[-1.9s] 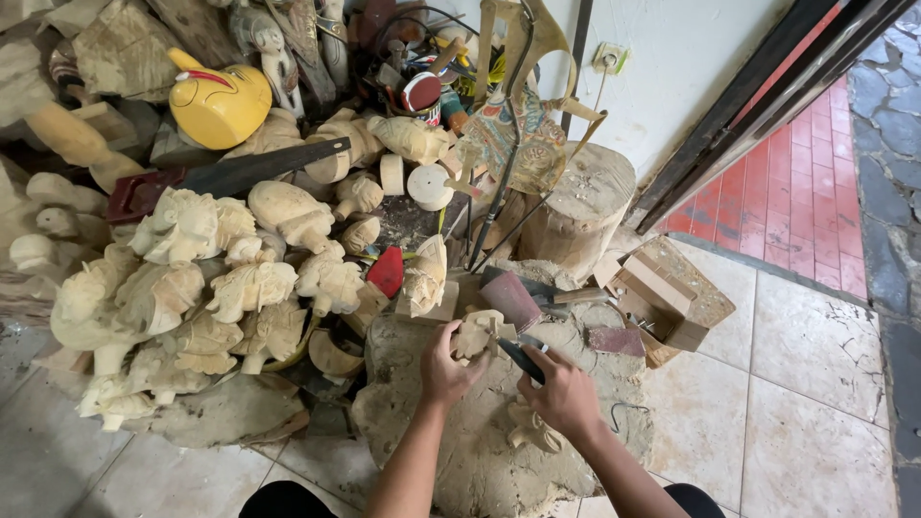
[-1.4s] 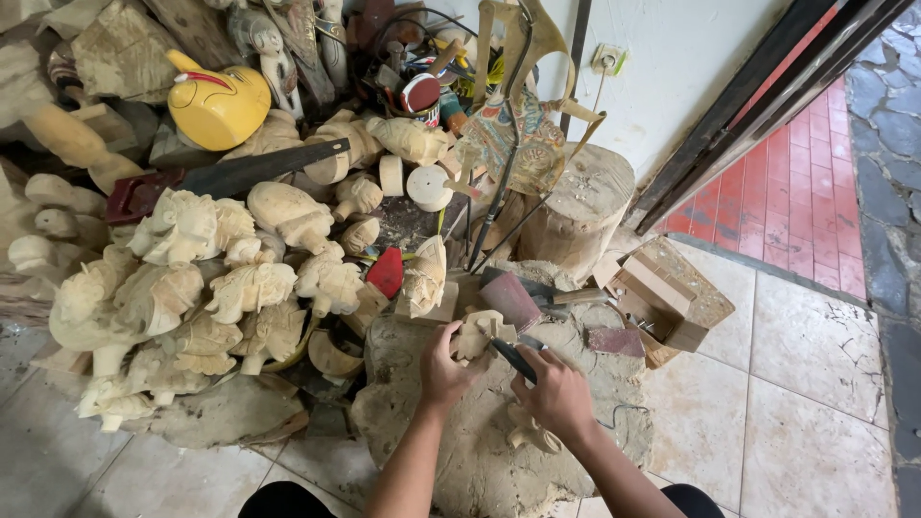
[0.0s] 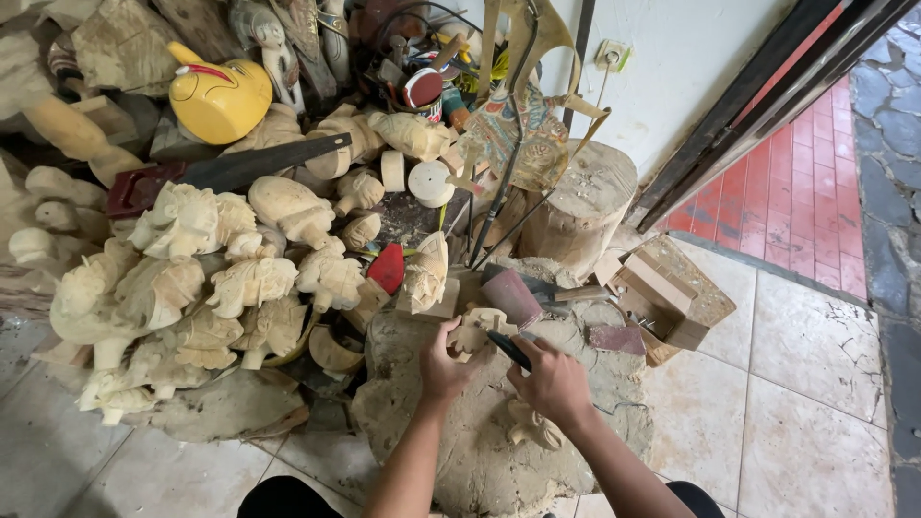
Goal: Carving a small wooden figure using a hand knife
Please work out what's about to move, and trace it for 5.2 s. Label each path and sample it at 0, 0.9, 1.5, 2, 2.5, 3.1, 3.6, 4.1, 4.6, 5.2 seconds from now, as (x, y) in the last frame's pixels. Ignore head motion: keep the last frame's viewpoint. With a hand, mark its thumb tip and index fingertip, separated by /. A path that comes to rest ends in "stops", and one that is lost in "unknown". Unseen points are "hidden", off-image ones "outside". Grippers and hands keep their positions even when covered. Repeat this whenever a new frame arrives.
right hand: (512, 360)/(511, 332) (506, 359)/(502, 340) (499, 367)/(497, 348) (500, 375)/(495, 353) (504, 375)/(499, 353) (504, 370)/(497, 346) (503, 362)/(502, 343) (500, 368)/(497, 346) (499, 370)/(487, 343) (504, 370)/(495, 350)

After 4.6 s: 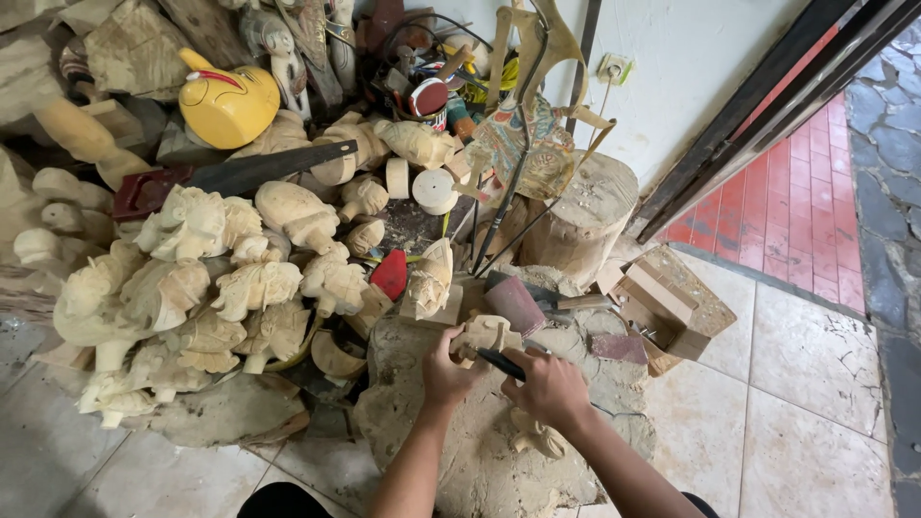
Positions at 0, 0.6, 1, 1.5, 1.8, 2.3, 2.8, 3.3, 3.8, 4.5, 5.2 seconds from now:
dark-handled carving knife: (501, 363) (502, 363) (499, 366) (504, 365) (502, 366) (511, 360) (514, 360) (518, 359) stops
right hand: (504, 377)/(491, 349) (509, 377)/(500, 356) (503, 385)/(495, 355) (508, 379)/(502, 349) (510, 379)/(496, 353) (515, 370)/(510, 347) (520, 374)/(513, 345) (524, 374)/(520, 344) (523, 380)/(514, 348) (521, 384)/(510, 350) (524, 387)/(522, 348)

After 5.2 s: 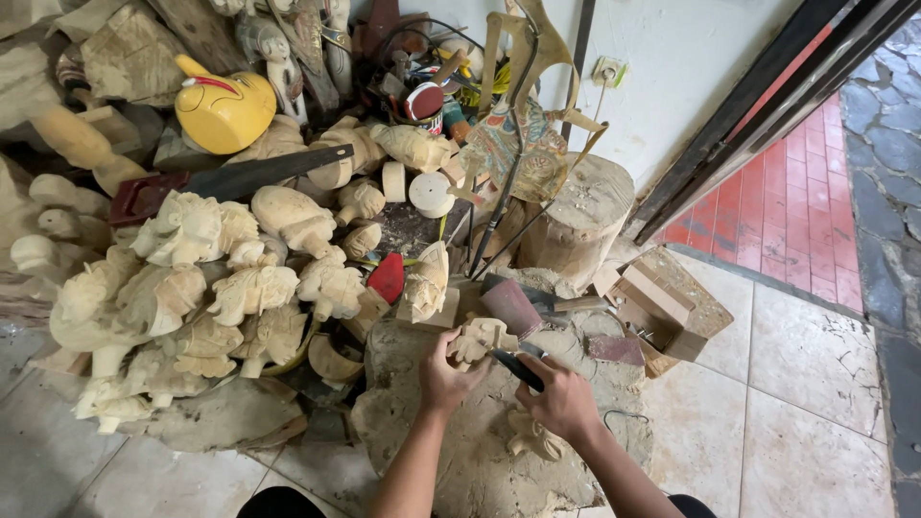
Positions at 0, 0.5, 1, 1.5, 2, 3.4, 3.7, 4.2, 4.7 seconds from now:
dark-handled carving knife: (515, 368) (511, 368) (507, 364) (502, 367) (501, 367) (498, 352) stops
right hand: (520, 390)/(517, 351) (514, 383)/(510, 350) (508, 380)/(504, 347) (503, 381)/(502, 348) (511, 384)/(498, 352) (501, 368)/(501, 339) (505, 371)/(500, 349) stops

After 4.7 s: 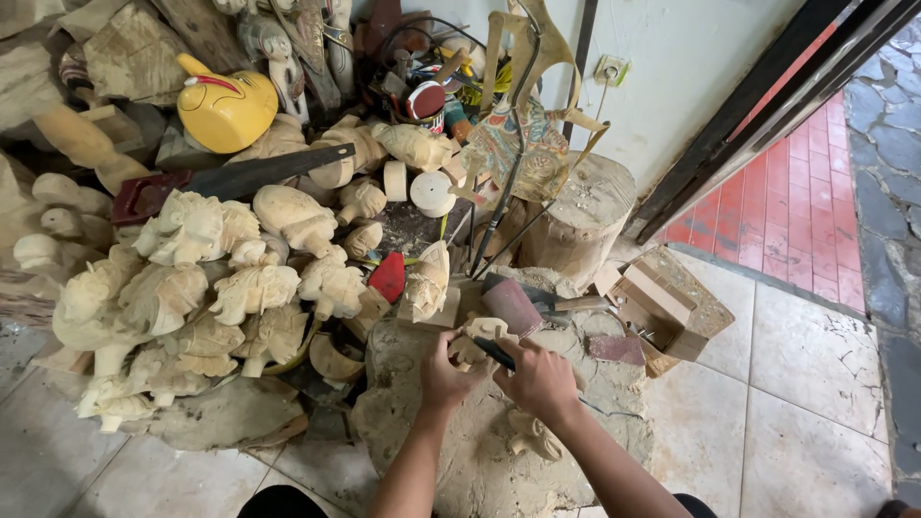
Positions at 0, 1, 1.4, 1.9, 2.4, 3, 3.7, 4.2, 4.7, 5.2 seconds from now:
dark-handled carving knife: (494, 351) (512, 369) (517, 363) (519, 362) (520, 364) (510, 361) stops
right hand: (500, 375)/(496, 351) (520, 383)/(512, 350) (524, 376)/(521, 348) (524, 378)/(524, 346) (529, 380)/(524, 349) (518, 373)/(513, 345) stops

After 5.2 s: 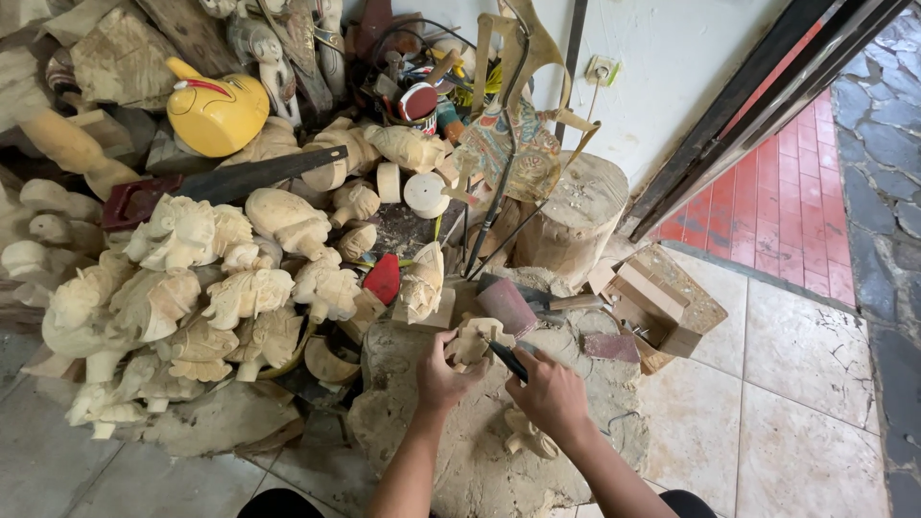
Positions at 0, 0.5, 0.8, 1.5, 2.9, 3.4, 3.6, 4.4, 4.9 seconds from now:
dark-handled carving knife: (508, 360) (508, 360) (499, 357) (517, 340) (517, 333) (514, 333) (519, 333) (520, 333) (527, 338)
right hand: (515, 374)/(514, 347) (514, 378)/(512, 349) (508, 372)/(506, 350) (520, 360)/(518, 336) (541, 347)/(527, 324) (535, 344)/(519, 324) (542, 346)/(526, 320) (541, 347)/(525, 323) (547, 354)/(532, 325)

